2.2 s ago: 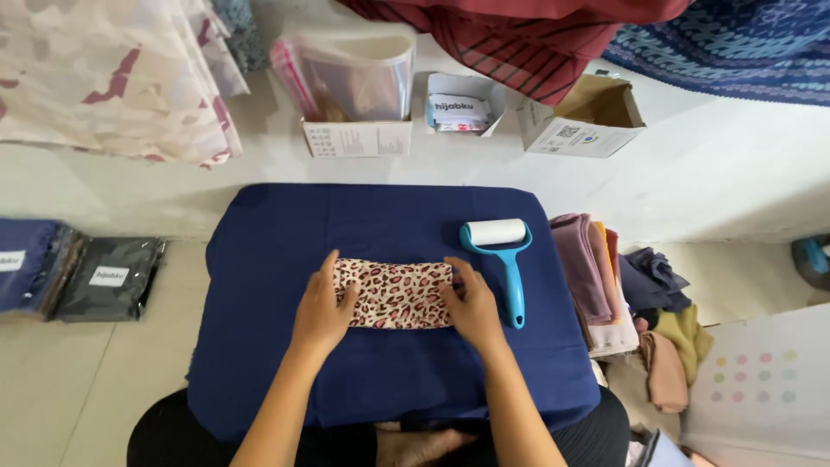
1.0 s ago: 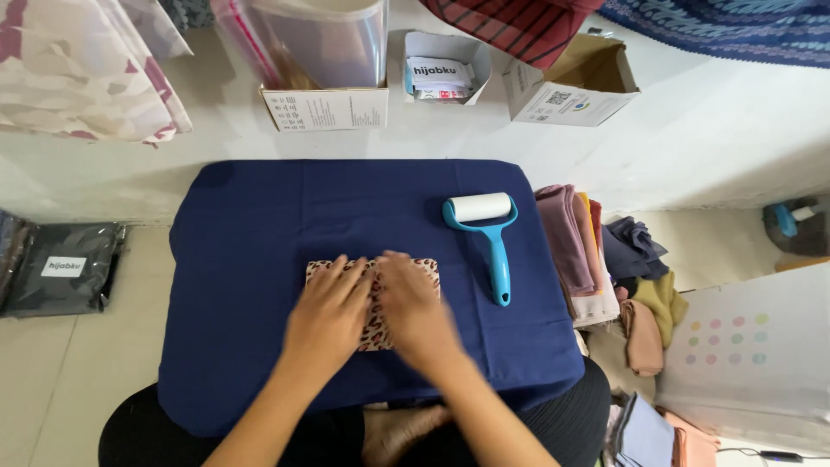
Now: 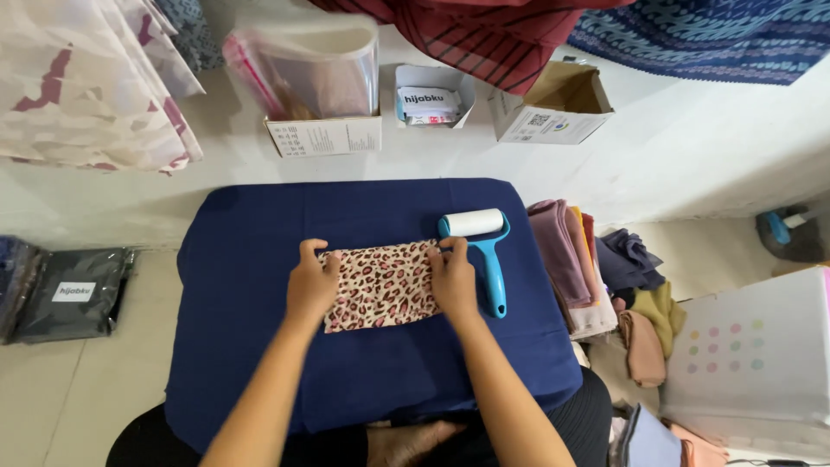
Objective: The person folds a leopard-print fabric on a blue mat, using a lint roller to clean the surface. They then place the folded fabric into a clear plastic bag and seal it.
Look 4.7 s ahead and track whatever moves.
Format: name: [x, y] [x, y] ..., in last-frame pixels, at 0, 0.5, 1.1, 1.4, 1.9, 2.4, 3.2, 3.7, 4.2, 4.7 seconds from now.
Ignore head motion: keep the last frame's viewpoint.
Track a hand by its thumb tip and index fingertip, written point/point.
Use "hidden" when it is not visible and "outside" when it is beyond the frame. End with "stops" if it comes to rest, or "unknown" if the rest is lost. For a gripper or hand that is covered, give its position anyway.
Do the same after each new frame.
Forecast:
leopard-print fabric: [383, 285] [389, 293] [390, 301] [388, 289] [394, 269] [392, 286] [390, 297] [401, 244] [394, 292] [399, 300]
blue lint roller: [482, 245] [476, 249] [397, 271] [450, 275] [406, 302] [481, 290] [510, 256] [526, 260] [500, 247] [401, 292]
left hand: [338, 255]/[326, 249] [356, 277]/[354, 249] [353, 281]/[353, 254] [359, 287]/[355, 255] [363, 284]/[358, 255] [362, 284]/[356, 253] [362, 282]/[352, 262] [370, 272]/[379, 267] [372, 316]/[365, 281] [353, 292]/[355, 267]
right hand: [430, 254]/[440, 250] [461, 255]/[500, 239] [394, 256]/[403, 254] [443, 255]/[461, 271] [405, 287]/[428, 299] [470, 273]/[492, 290] [500, 259]/[532, 236] [444, 258]/[438, 245] [487, 269]/[505, 247] [399, 275]/[427, 285]

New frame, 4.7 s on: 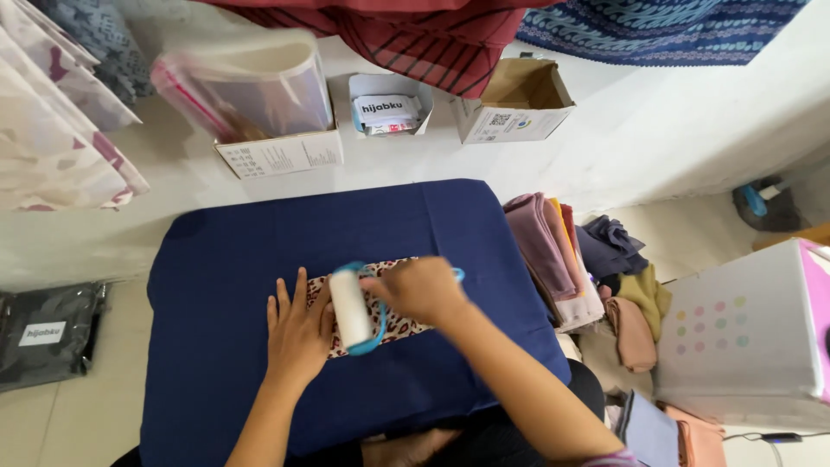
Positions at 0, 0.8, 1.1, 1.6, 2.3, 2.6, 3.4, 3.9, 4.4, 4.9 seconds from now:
leopard-print fabric: [376, 309] [361, 308] [366, 303] [377, 311] [377, 311] [377, 311] [366, 293] [372, 287] [449, 281] [428, 272]
blue lint roller: [375, 302] [414, 313] [462, 294] [569, 104] [557, 111] [556, 95] stops
left hand: [330, 305]/[330, 278] [329, 305]/[325, 274] [329, 305]/[324, 273] [336, 311]/[325, 279] [336, 311]/[326, 281] [333, 309]/[323, 278] [328, 300]/[321, 269] [329, 300]/[311, 262] [424, 276]/[411, 252] [328, 211]/[317, 196]
right hand: [372, 284]/[403, 290] [416, 288]/[443, 307] [466, 272]/[492, 293] [569, 107]/[551, 114] [555, 131]/[563, 106] [593, 156]/[607, 141] [394, 281]/[413, 263] [400, 272]/[406, 239] [426, 239]/[396, 225] [402, 228]/[383, 212]

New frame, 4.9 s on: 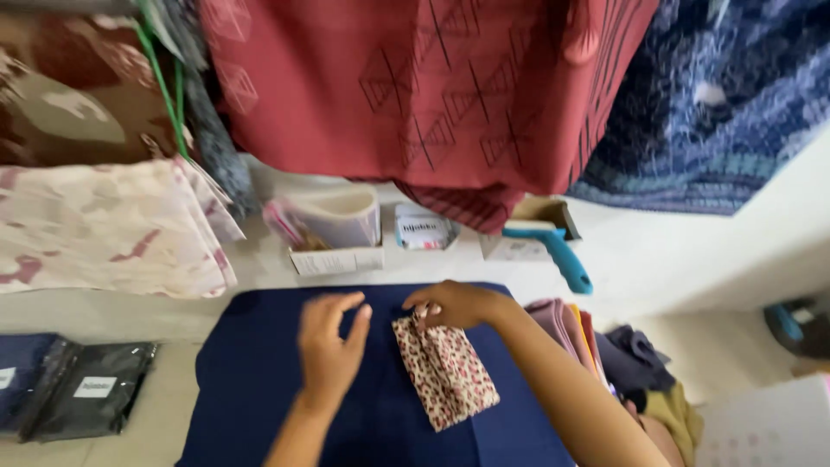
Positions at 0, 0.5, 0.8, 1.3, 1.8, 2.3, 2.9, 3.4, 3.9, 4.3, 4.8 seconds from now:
leopard-print fabric: [445, 368] [455, 364] [455, 364] [455, 364] [455, 364] [455, 364] [442, 346] [436, 358] [445, 348] [447, 349] [457, 338]
clear plastic bag: hidden hidden [333, 206] [337, 300] [350, 342] [324, 343] [309, 345] [317, 338] [324, 336] stops
left hand: [366, 309]/[359, 297] [353, 227]/[338, 227] [308, 214]/[309, 217] unknown
right hand: [426, 325]/[410, 308] [437, 311]/[420, 297] [437, 300]/[419, 286] [398, 306]/[389, 274] [390, 322]/[386, 316] [390, 350]/[390, 318] [377, 370]/[375, 366] [419, 328]/[424, 306] [432, 369]/[449, 321] [431, 370]/[439, 325] [414, 390]/[448, 332]

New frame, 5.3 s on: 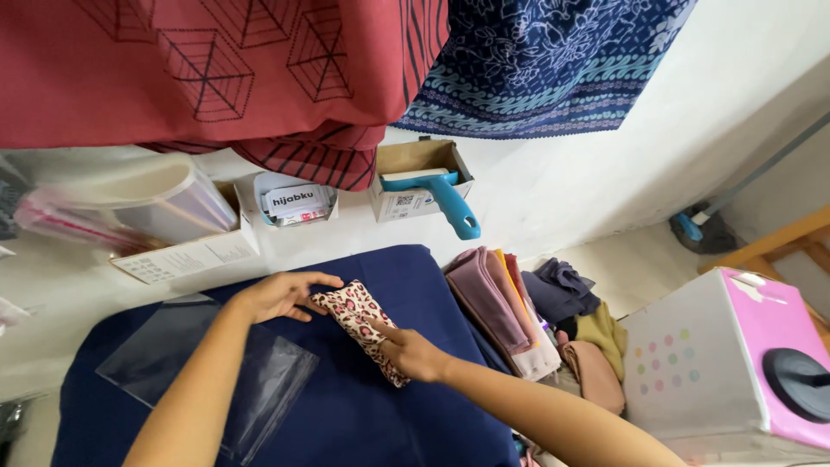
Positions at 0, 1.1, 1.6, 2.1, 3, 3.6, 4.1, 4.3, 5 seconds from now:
leopard-print fabric: [366, 330] [382, 331] [366, 338] [337, 372] [310, 421] [308, 400] [276, 402] [269, 414] [258, 422]
clear plastic bag: [214, 374] [214, 374] [214, 374] [205, 377] [194, 385] [215, 369] [207, 369] [197, 380] [241, 380]
left hand: [303, 298]/[339, 283] [362, 298]/[345, 289] [345, 314]/[316, 304] [257, 422]/[245, 416] [241, 409]/[241, 412] [281, 385]/[276, 384] [207, 400]/[227, 394] [230, 387]/[258, 372] [236, 414]/[282, 374]
right hand: [387, 347]/[373, 323] [401, 357]/[390, 340] [372, 359]/[376, 334] [359, 376]/[338, 359] [343, 416]/[313, 414] [317, 403]/[302, 382] [305, 400]/[277, 374] [293, 414]/[267, 386] [308, 429]/[275, 407]

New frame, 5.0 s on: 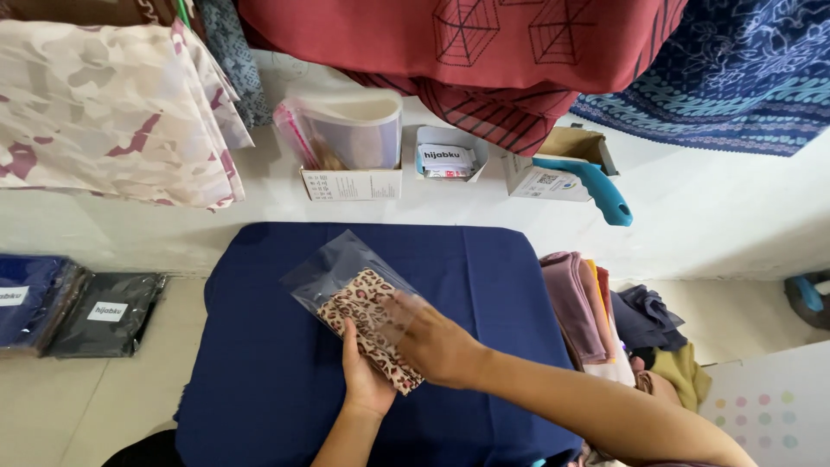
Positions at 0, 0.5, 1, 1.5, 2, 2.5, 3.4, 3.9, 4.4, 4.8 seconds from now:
leopard-print fabric: [371, 328] [360, 311] [363, 307] [361, 300] [356, 295] [370, 304] [375, 310] [370, 313] [364, 312] [362, 312]
clear plastic bag: [355, 296] [351, 298] [356, 298] [359, 296] [364, 309] [376, 316] [382, 317] [381, 318] [377, 313] [369, 310]
left hand: [346, 321]/[382, 306] [350, 323]/[386, 309] [348, 325]/[377, 305] [356, 326]/[393, 313] [369, 329]/[404, 321] [351, 282]/[363, 263] [358, 301]/[359, 267] [360, 308]/[365, 272] [361, 309]/[367, 275] [365, 309]/[348, 279]
right hand: [401, 352]/[380, 324] [376, 347]/[360, 312] [396, 366]/[388, 320] [385, 352]/[363, 318] [384, 341]/[360, 313] [394, 360]/[362, 332] [396, 373]/[380, 331] [401, 362]/[374, 336] [425, 354]/[397, 336] [421, 303]/[420, 295]

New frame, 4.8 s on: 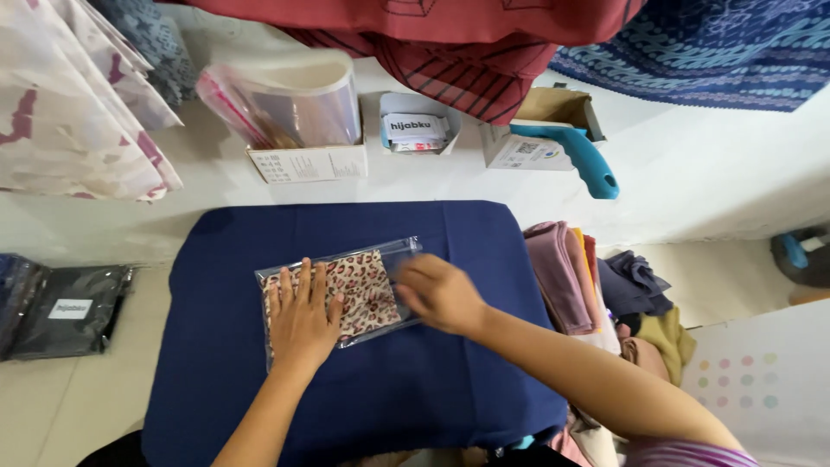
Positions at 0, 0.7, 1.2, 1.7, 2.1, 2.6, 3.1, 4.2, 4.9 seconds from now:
leopard-print fabric: [337, 301] [337, 300] [339, 304] [339, 301] [332, 301] [382, 244] [330, 239] [349, 314] [351, 317]
clear plastic bag: [344, 300] [351, 301] [352, 305] [355, 299] [354, 300] [397, 241] [335, 238] [375, 309] [370, 313]
left hand: [339, 298]/[319, 266] [343, 300]/[323, 266] [342, 302]/[324, 268] [343, 288]/[331, 250] [367, 273]/[365, 258] [372, 228]/[366, 191] [315, 249]/[306, 225] [355, 315]/[343, 279] [354, 316]/[341, 283]
right hand: [397, 291]/[397, 282] [349, 297]/[342, 261] [350, 299]/[339, 265] [433, 266]/[429, 249] [444, 275]/[441, 256] [489, 248]/[441, 164] [384, 214]/[382, 194] [354, 330]/[354, 280] [358, 334]/[359, 278]

